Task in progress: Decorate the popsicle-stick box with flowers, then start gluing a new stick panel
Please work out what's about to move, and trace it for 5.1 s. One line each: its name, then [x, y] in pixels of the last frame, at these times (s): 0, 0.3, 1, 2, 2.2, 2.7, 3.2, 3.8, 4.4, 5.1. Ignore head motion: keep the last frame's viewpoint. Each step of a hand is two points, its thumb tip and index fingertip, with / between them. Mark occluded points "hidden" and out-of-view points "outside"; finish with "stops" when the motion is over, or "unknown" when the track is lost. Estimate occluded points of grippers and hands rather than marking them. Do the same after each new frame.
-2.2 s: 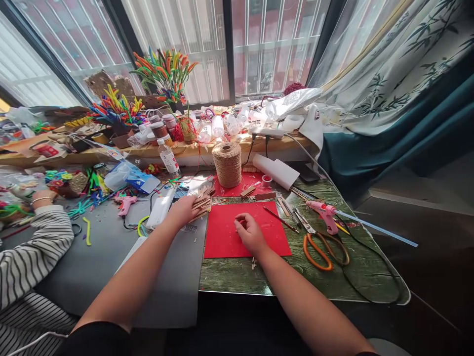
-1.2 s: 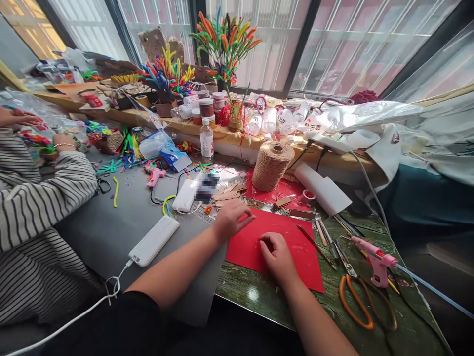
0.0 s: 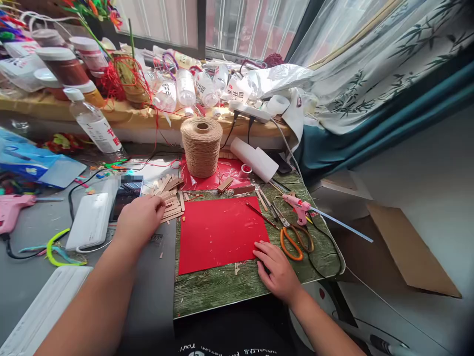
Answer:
red paper sheet: [222, 233] [222, 233] [222, 233] [222, 233] [222, 233] [222, 233] [222, 233] [231, 231] stops
wooden popsicle stick: hidden [202, 220] [210, 230] [210, 230] [210, 230] [210, 230] [210, 230] [210, 230] [210, 234] [204, 233]
wooden popsicle stick: hidden hidden hidden hidden hidden [211, 225] [210, 236] [221, 233] [219, 230] [208, 232]
left hand: [163, 206]/[162, 209] [200, 217]/[200, 209] [209, 229]/[212, 219] [169, 212]/[169, 210] [169, 212]/[170, 214] [208, 228]/[206, 223] [194, 221]/[195, 221] [200, 234]/[205, 226] [210, 239]/[212, 224] [206, 242]/[211, 221]
right hand: [262, 264]/[252, 253] [266, 264]/[256, 257] [265, 264]/[256, 259] [265, 263]/[255, 253] [265, 262]/[256, 253] [265, 262]/[256, 253] [246, 258]/[238, 247] [227, 236]/[229, 239] [227, 241]/[219, 236] [217, 244]/[207, 240]

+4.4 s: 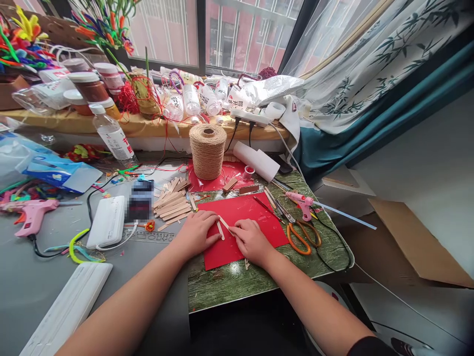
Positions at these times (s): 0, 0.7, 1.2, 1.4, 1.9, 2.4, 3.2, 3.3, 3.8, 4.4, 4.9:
wooden popsicle stick: [220, 228] [215, 228] [212, 229] [213, 230] [209, 231] [210, 230] [211, 229] stops
wooden popsicle stick: [227, 225] [218, 228] [216, 228] [217, 229] [214, 229] [215, 228] stops
wooden popsicle stick: hidden hidden hidden hidden hidden hidden hidden hidden [178, 194] [207, 230] [210, 230]
left hand: [220, 234]/[221, 220] [217, 237]/[220, 217] [215, 240]/[218, 222] [214, 242]/[216, 223] [211, 241]/[214, 225] [204, 226]/[209, 216] [177, 212]/[178, 213] [177, 212]/[177, 214] [177, 210]/[177, 212] [205, 226]/[206, 219] [210, 235]/[215, 219]
right hand: [236, 235]/[228, 230] [227, 238]/[217, 235] [228, 241]/[214, 235] [227, 243]/[213, 238] [214, 244]/[211, 242] [214, 243]/[211, 241] [216, 240]/[213, 240] stops

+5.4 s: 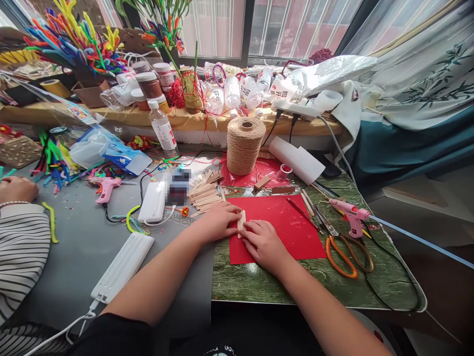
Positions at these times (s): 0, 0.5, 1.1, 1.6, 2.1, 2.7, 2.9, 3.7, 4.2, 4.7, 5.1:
wooden popsicle stick: [239, 224] [239, 225] [231, 238] hidden hidden hidden hidden hidden hidden hidden hidden
left hand: [240, 230]/[243, 222] [239, 230]/[244, 213] [229, 233]/[227, 233] [207, 202]/[208, 204] [233, 214]/[231, 213] [237, 232]/[242, 214] stops

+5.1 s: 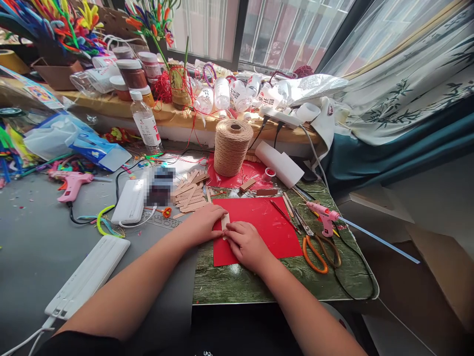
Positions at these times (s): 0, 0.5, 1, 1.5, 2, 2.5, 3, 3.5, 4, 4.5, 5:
wooden popsicle stick: [223, 226] [224, 225] [224, 224] [224, 217] [225, 216] [225, 217] [223, 221] [223, 230] [223, 224] stops
wooden popsicle stick: hidden hidden hidden hidden hidden hidden hidden hidden hidden [238, 223] [247, 216]
left hand: [224, 232]/[228, 216] [221, 238]/[226, 225] [222, 229]/[222, 230] [219, 235]/[228, 227] [219, 235]/[228, 228] [221, 238]/[229, 230] [221, 239]/[226, 232] [227, 244]/[228, 227] [224, 241]/[227, 227] stops
right hand: [230, 239]/[222, 233] [233, 239]/[223, 230] [231, 241]/[222, 231] [221, 256]/[224, 228] [220, 263]/[225, 234] [219, 262]/[225, 233] [231, 222]/[225, 214] [201, 201]/[202, 203] [210, 193]/[210, 196] [238, 230]/[238, 225] [245, 230]/[239, 225]

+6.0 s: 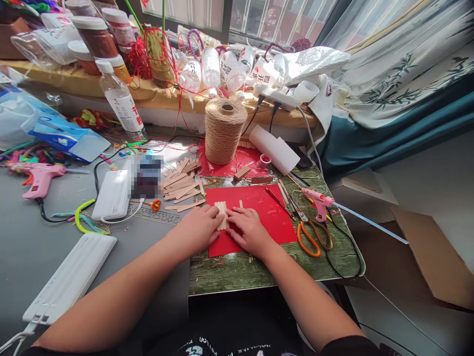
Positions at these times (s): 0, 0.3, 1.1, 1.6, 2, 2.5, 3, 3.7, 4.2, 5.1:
wooden popsicle stick: [241, 206] [241, 206] [231, 215] stops
left hand: [218, 232]/[222, 221] [219, 235]/[225, 219] [220, 236]/[228, 221] [220, 236]/[226, 221] [219, 236]/[228, 221] [220, 236]/[229, 221] [221, 232]/[223, 224] [225, 227]/[223, 226] stops
right hand: [230, 230]/[225, 218] [233, 229]/[228, 212] [238, 222]/[230, 216] [234, 226]/[228, 214] [234, 226]/[228, 215] [234, 225]/[226, 216] [234, 226]/[227, 218] [230, 230]/[227, 218] stops

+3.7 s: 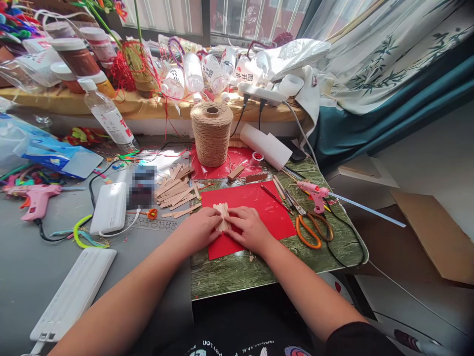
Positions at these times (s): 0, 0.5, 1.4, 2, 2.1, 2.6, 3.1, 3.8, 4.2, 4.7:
wooden popsicle stick: [222, 217] [223, 216] [223, 217] [222, 217] [222, 217] [222, 212] stops
wooden popsicle stick: [225, 217] [226, 216] [226, 217] [225, 217] [225, 216] [225, 211] stops
wooden popsicle stick: [228, 216] [228, 214] [228, 215] [227, 215] [227, 215] [228, 209] stops
left hand: [222, 229]/[220, 228] [223, 228]/[222, 228] [222, 229]/[221, 230] [221, 229]/[220, 229] [221, 231]/[221, 229] [226, 243]/[230, 223] [226, 249]/[228, 226] [226, 250]/[229, 224] [226, 250]/[229, 224] [231, 248]/[231, 224]
right hand: [227, 231]/[223, 219] [226, 230]/[221, 217] [226, 231]/[221, 220] [228, 231]/[222, 222] [228, 233]/[222, 218] [232, 229]/[224, 212] [227, 226]/[222, 215] [223, 223]/[210, 214] [221, 223]/[212, 219] [229, 223]/[213, 216]

